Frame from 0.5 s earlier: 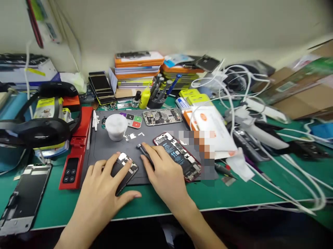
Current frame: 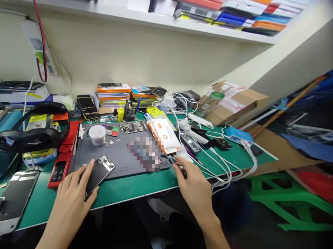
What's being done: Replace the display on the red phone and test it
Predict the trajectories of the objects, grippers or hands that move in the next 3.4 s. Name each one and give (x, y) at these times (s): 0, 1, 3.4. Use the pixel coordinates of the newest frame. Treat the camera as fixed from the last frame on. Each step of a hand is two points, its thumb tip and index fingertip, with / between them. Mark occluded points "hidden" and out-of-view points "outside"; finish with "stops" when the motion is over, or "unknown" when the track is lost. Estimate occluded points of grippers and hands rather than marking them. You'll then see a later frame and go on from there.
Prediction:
gray precision screwdriver: (177, 165) hidden (154, 142)
black phone display assembly: (96, 176) (94, 170) (125, 220)
left hand: (95, 183)/(94, 161) (85, 185)/(82, 166) (104, 236)/(109, 201)
right hand: (174, 164)/(172, 158) (146, 137)/(148, 136) (126, 205)/(116, 181)

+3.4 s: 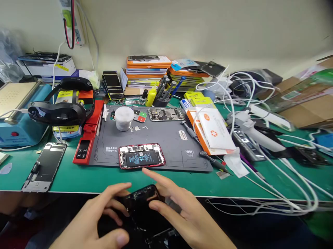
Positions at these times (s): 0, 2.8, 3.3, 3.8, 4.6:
black phone display assembly: (150, 218) hidden hidden hidden (146, 138)
right hand: (152, 201)/(143, 172) (158, 157)/(150, 156) (158, 157)/(148, 158) (158, 156)/(151, 155) (159, 156)/(151, 152)

